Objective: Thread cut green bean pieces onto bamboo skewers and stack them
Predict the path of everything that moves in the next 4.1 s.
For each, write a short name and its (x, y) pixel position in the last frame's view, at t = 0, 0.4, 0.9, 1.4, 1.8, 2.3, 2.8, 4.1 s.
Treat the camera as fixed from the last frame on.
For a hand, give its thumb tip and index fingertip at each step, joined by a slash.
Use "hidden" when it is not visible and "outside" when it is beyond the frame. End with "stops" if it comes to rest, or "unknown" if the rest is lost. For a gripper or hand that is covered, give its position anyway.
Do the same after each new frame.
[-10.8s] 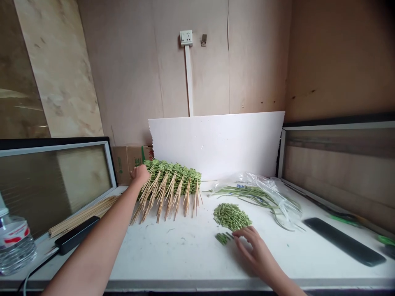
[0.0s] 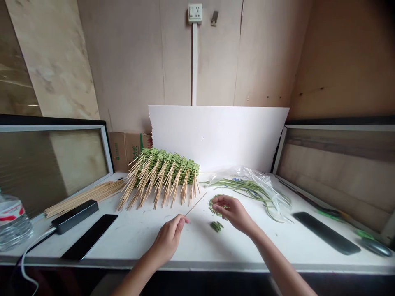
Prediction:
thin bamboo skewer: (194, 206) (199, 210) (199, 211) stops
cut green bean piece: (213, 205) (219, 194) (215, 197) (215, 196) (215, 198) stops
left hand: (183, 219)/(187, 225) (184, 225)/(189, 221) (184, 226)/(189, 220) (184, 227)/(189, 220) (184, 226)/(190, 221) (183, 229)/(190, 222) (183, 230)/(190, 221) (184, 225)/(185, 226)
right hand: (214, 205)/(213, 205) (221, 197)/(217, 194) (219, 197)/(214, 198) (218, 198)/(214, 199) (217, 198)/(214, 198) (217, 201)/(214, 202) stops

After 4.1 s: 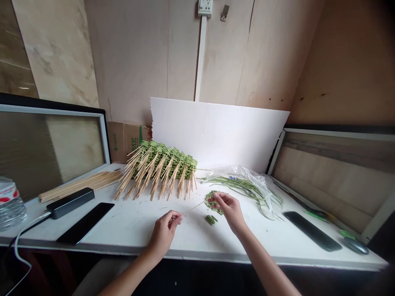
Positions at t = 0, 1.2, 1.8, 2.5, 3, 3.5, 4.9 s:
cut green bean piece: (213, 194) (206, 200) (214, 191) (213, 192) (212, 192) (211, 193) (213, 196)
right hand: (215, 194)/(211, 196) (208, 200)/(207, 200) (217, 194)/(213, 194) stops

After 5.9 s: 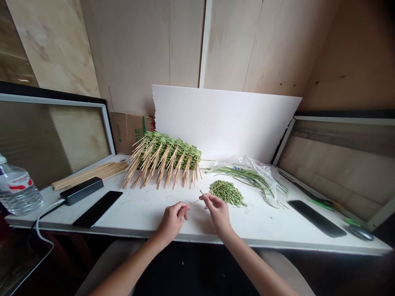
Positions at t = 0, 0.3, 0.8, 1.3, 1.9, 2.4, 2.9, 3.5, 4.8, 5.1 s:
thin bamboo skewer: (196, 201) (198, 201) (202, 191) (203, 192) (202, 192) (203, 193) (204, 195) (204, 196) (203, 197) (203, 199)
cut green bean piece: hidden hidden hidden (221, 205) (222, 189) (229, 180) (227, 181) (226, 181) (224, 184) (222, 187)
right hand: (205, 195)/(201, 198) (204, 195)/(201, 199) (220, 190)/(218, 192) (219, 206)/(224, 204) (221, 190)/(222, 193) (232, 181)/(228, 180) (229, 182)/(225, 180) (227, 183)/(225, 181) (226, 184)/(224, 186) (224, 185)/(223, 188)

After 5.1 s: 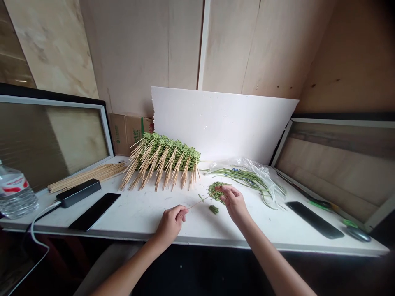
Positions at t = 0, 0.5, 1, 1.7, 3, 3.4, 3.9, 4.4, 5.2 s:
cut green bean piece: (220, 188) (215, 191) (206, 195) (200, 191) (201, 193) stops
cut green bean piece: hidden hidden hidden hidden hidden (217, 193) (224, 183) stops
right hand: (222, 186)/(221, 190) (217, 189)/(217, 192) (210, 194)/(209, 197) (214, 196)/(213, 199) unknown

